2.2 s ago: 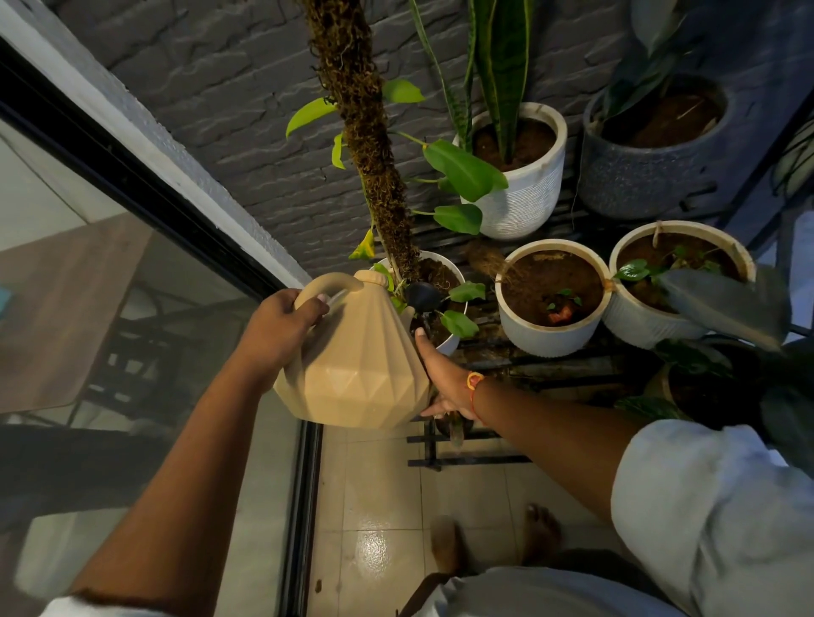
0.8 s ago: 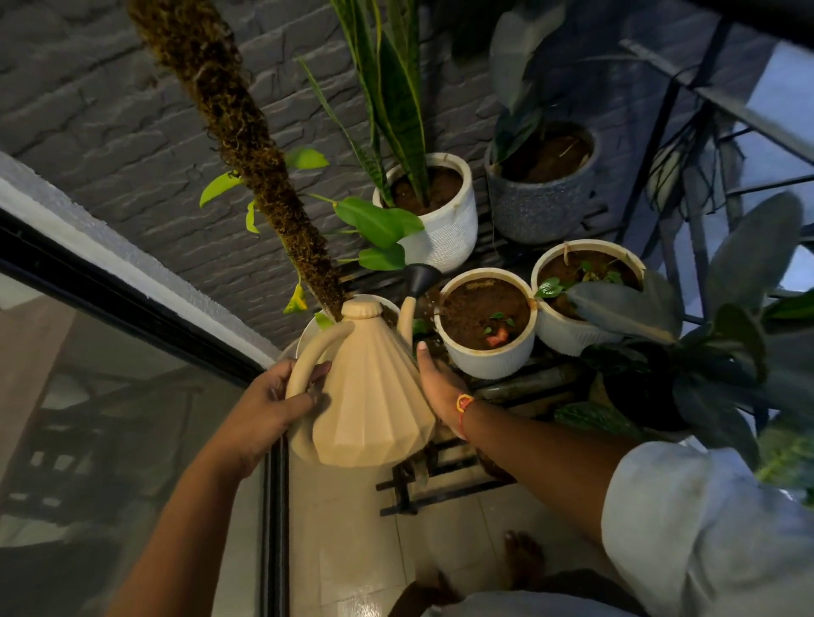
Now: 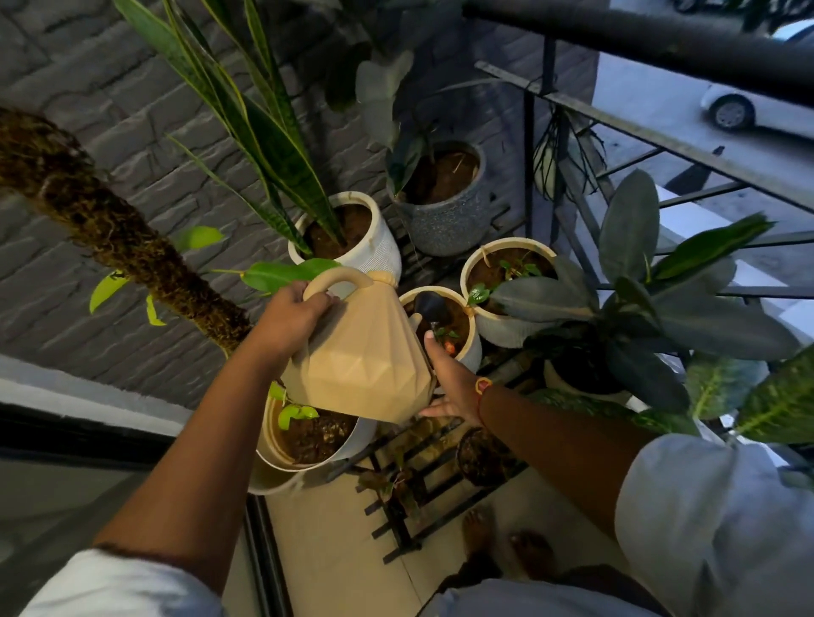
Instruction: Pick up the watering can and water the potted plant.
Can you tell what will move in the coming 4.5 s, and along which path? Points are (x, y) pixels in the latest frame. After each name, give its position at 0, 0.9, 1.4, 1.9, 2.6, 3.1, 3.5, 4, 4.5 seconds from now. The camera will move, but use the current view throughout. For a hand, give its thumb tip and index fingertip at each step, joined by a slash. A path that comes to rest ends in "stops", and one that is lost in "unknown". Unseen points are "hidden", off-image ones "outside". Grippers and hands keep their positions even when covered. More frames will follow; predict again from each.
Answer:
beige watering can: (362, 350) (368, 357) (364, 375) (350, 375) (393, 315) (427, 255) (429, 245) (424, 245) (409, 275)
left hand: (332, 290)/(331, 296) (335, 306)/(325, 331) (317, 358)/(313, 354) (295, 369)/(294, 361) (362, 269)/(353, 274) (426, 181)/(421, 188) (434, 164)/(425, 174) (425, 165)/(417, 176) (372, 219)/(366, 234)
right hand: (426, 331)/(419, 359) (424, 322)/(425, 351) (418, 321)/(421, 352) (407, 316)/(407, 350) (465, 285)/(457, 304) (493, 265)/(468, 285) (494, 255)/(468, 277) (488, 253)/(467, 277) (476, 259)/(462, 289)

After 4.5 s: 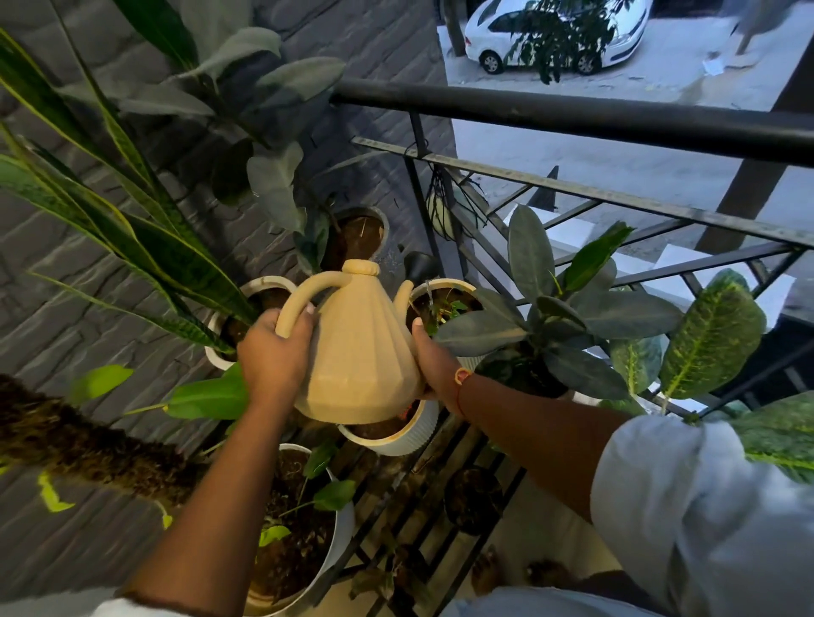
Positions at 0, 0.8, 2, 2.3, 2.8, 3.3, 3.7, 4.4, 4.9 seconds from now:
beige watering can: (356, 350) (322, 360) (279, 245) (280, 239) (287, 244) (309, 309) (292, 340) (209, 344) (177, 314)
left hand: (305, 306)/(303, 323) (255, 344)/(264, 365) (239, 165)/(229, 181) (248, 153)/(232, 167) (245, 174)/(234, 191) (251, 295)/(257, 313) (226, 345)/(235, 371) (111, 285)/(130, 323) (98, 202)/(120, 250)
right hand: (416, 316)/(408, 346) (377, 311)/(379, 339) (347, 224)/(328, 260) (345, 221)/(326, 257) (348, 222)/(333, 255) (351, 255)/(352, 285) (323, 276)/(330, 308) (273, 302)/(269, 339) (254, 286)/(244, 321)

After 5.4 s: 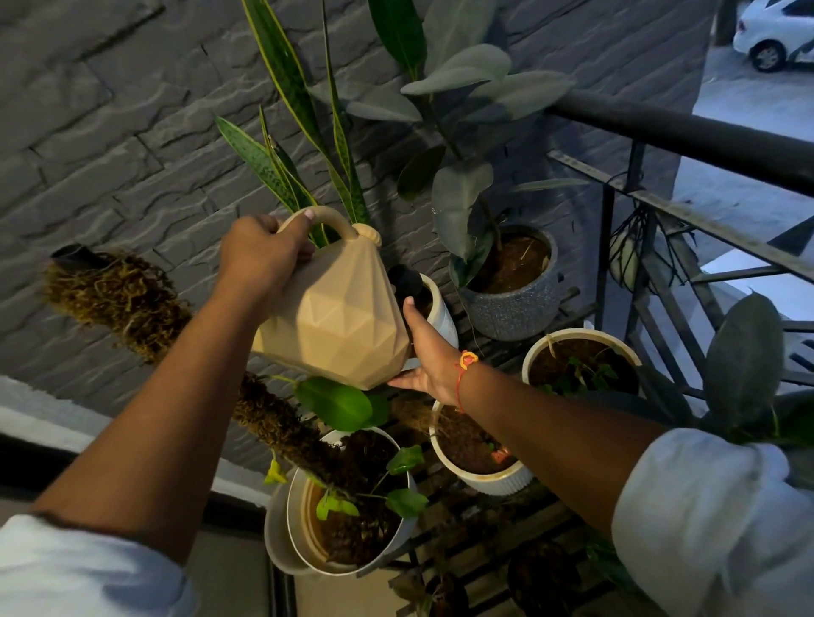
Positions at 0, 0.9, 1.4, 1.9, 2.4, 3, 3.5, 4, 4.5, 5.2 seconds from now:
beige watering can: (337, 309) (372, 403) (358, 467) outside outside outside hidden hidden hidden hidden
left hand: (310, 206)/(314, 245) (331, 392)/(340, 415) (323, 454)/(328, 496) outside outside outside unknown
right hand: (404, 300)/(386, 324) (420, 323)/(411, 348) (422, 345)/(421, 365) (372, 503)/(374, 519) outside/(329, 592) outside outside unknown

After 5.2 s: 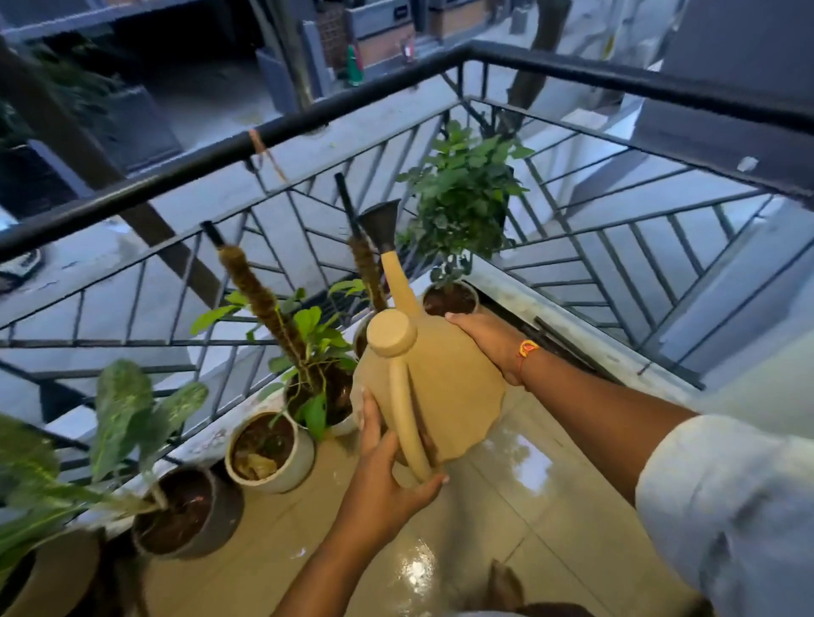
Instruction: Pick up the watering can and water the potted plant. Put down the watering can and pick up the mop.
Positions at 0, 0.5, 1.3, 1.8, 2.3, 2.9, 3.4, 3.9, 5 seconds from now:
beige watering can: (426, 379) (542, 347) (564, 321) (557, 339) (554, 343) (546, 347) stops
left hand: (451, 481)/(437, 448) (551, 353)/(552, 347) (582, 339)/(570, 324) (582, 353)/(577, 348) (578, 361)/(574, 359) (594, 363)/(579, 339) (743, 367)/(748, 325) outside outside
right hand: (445, 315)/(441, 335) (564, 297)/(558, 313) (588, 313)/(588, 328) (579, 345)/(585, 342) (575, 348)/(579, 345) (624, 353)/(637, 351) (812, 376)/outside outside outside

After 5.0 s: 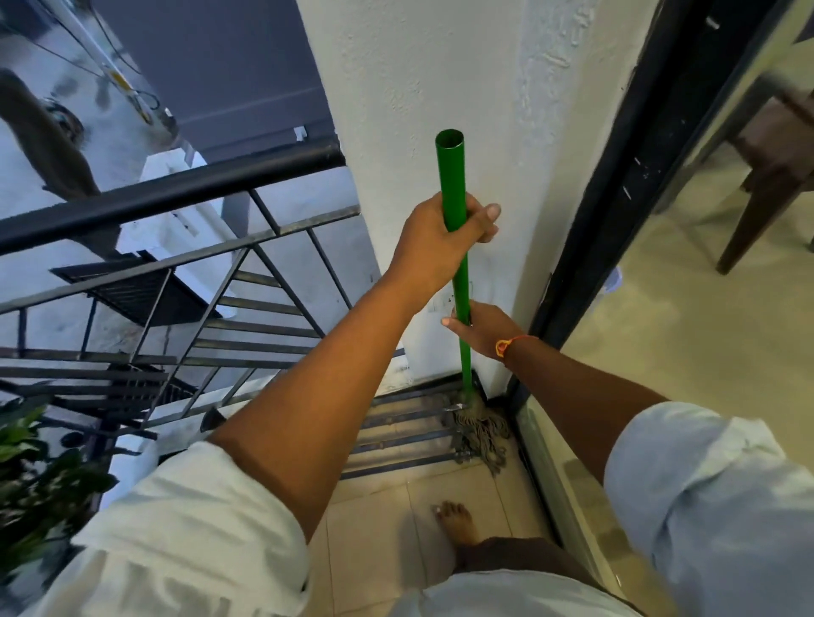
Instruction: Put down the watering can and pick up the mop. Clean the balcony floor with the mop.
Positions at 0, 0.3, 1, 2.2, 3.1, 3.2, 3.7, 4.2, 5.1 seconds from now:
green-handled string mop: (462, 299) (465, 377) outside outside outside outside outside hidden hidden
left hand: (490, 212)/(483, 222) (491, 308)/(473, 349) outside unknown
right hand: (442, 319)/(454, 323) (444, 387)/(460, 389) (475, 601)/(495, 591) outside outside outside outside outside unknown

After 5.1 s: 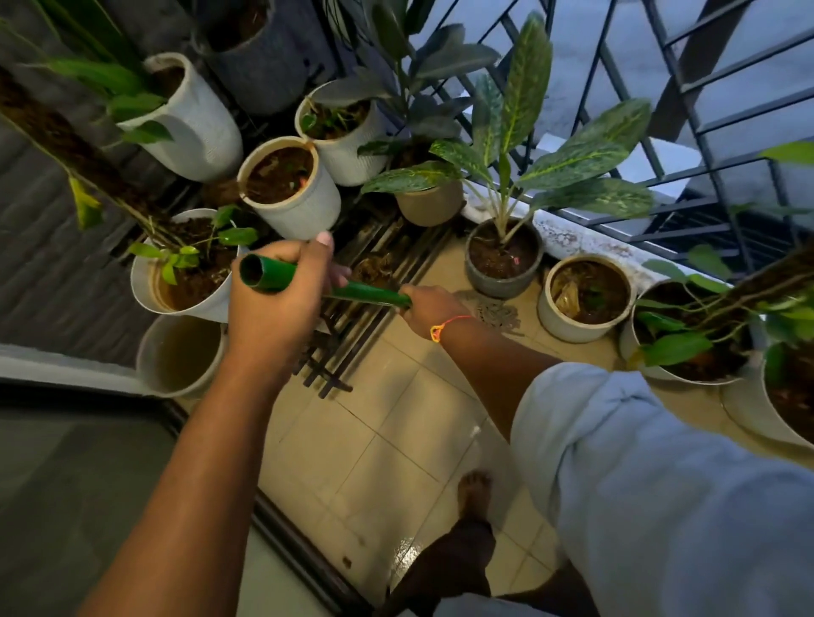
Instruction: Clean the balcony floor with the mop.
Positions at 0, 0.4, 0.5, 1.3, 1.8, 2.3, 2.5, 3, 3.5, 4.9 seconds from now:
green-handled string mop: (394, 299) (520, 338) (583, 356) outside (651, 493) (336, 393) (327, 388) (437, 432) outside (284, 464)
left hand: (322, 232)/(349, 276) (490, 235)/(503, 294) (586, 245)/(597, 313) outside (592, 412)/(602, 493) (222, 358)/(240, 408) (259, 367)/(266, 412) (383, 347)/(393, 416) (786, 550)/outside (185, 458)/(192, 495)
right hand: (402, 310)/(405, 304) (508, 346)/(512, 334) (551, 359)/(554, 343) outside (605, 470)/(617, 458) (358, 384)/(366, 371) (342, 377)/(348, 371) (436, 418)/(445, 404) (674, 575)/(681, 557) (310, 439)/(323, 419)

